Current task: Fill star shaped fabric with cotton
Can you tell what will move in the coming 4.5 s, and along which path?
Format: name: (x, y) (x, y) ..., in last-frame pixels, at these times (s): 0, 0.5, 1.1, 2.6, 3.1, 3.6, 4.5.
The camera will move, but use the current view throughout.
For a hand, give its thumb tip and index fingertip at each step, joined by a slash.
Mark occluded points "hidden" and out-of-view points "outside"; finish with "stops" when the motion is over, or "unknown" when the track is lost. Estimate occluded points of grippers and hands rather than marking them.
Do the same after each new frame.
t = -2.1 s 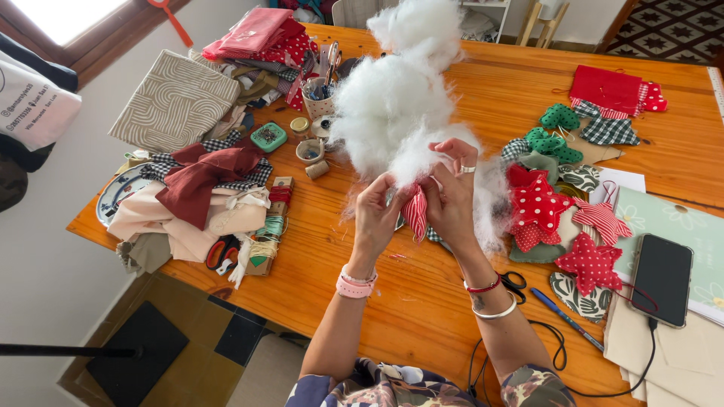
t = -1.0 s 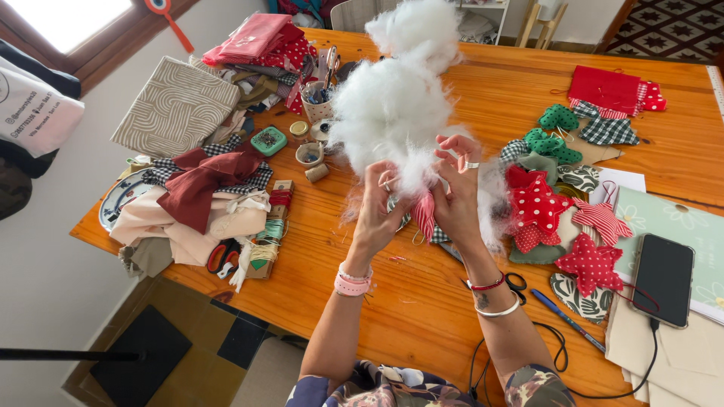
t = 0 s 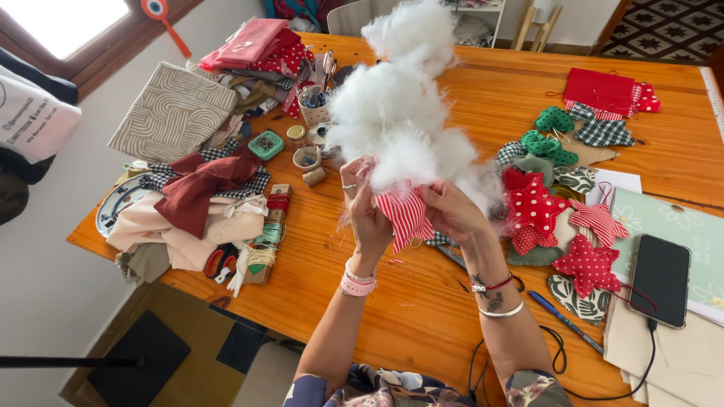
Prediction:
red and white striped fabric star: (404, 214) (417, 206) (428, 204) (430, 182) (428, 184) (413, 183) (425, 199)
tuft of white cotton stuffing: (402, 166) (401, 172) (402, 206) (400, 177) (403, 184) (386, 185) (403, 188)
left hand: (384, 186)/(393, 174) (386, 210)/(407, 183) (403, 222)/(419, 219) (401, 202)/(404, 193) (408, 207)/(402, 186) (419, 182)/(396, 172) (401, 225)/(397, 189)
right hand: (423, 189)/(411, 200) (418, 180)/(413, 180) (421, 187)/(412, 187) (417, 177)/(421, 176) (419, 169)/(424, 179) (409, 189)/(413, 172) (420, 173)/(420, 184)

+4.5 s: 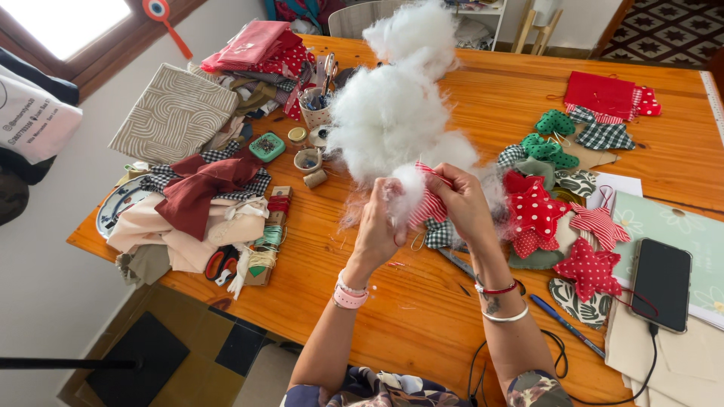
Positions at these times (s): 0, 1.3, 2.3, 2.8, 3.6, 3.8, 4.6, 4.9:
red and white striped fabric star: (427, 202) (429, 189) (423, 183) (422, 173) (415, 198) (427, 204) (420, 187) (425, 206)
tuft of white cotton stuffing: (405, 191) (403, 187) (390, 180) (392, 167) (394, 176) (404, 194) (397, 181) (408, 191)
left hand: (402, 228)/(399, 192) (415, 199)/(422, 225) (414, 195)/(421, 179) (394, 190)/(379, 177) (403, 197)/(403, 175) (420, 213)/(426, 207) (399, 203)/(401, 199) (424, 216)/(426, 216)
right hand: (423, 176)/(422, 188) (414, 176)/(420, 176) (413, 194)/(418, 182) (412, 177)/(426, 175) (414, 181)/(403, 188) (415, 181)/(414, 180) (415, 173)/(416, 175) (423, 171)/(416, 178)

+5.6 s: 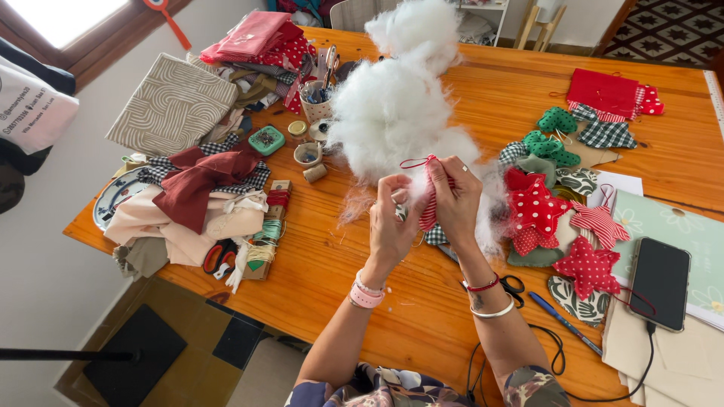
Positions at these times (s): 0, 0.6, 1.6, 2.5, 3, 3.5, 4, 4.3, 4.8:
red and white striped fabric star: (429, 199) (422, 202) (426, 207) (422, 203) (423, 195) (435, 188) (453, 185) (433, 180) (435, 186)
tuft of white cotton stuffing: (416, 184) (407, 190) (419, 199) hidden hidden hidden hidden hidden hidden
left hand: (429, 195)/(409, 181) (407, 195)/(405, 189) (446, 217)/(431, 213) (414, 184)/(416, 171) (406, 182)/(407, 178) (418, 180)/(424, 182) (376, 151)/(380, 149) (407, 161)/(401, 148) (412, 169)/(403, 153)
right hand: (434, 163)/(428, 174) (429, 165)/(421, 178) (416, 179)/(414, 185) (422, 173)/(420, 180) (403, 201)/(410, 192) (414, 199)/(424, 181) (425, 192)/(438, 177) (446, 160)/(434, 153) (441, 161)/(440, 170)

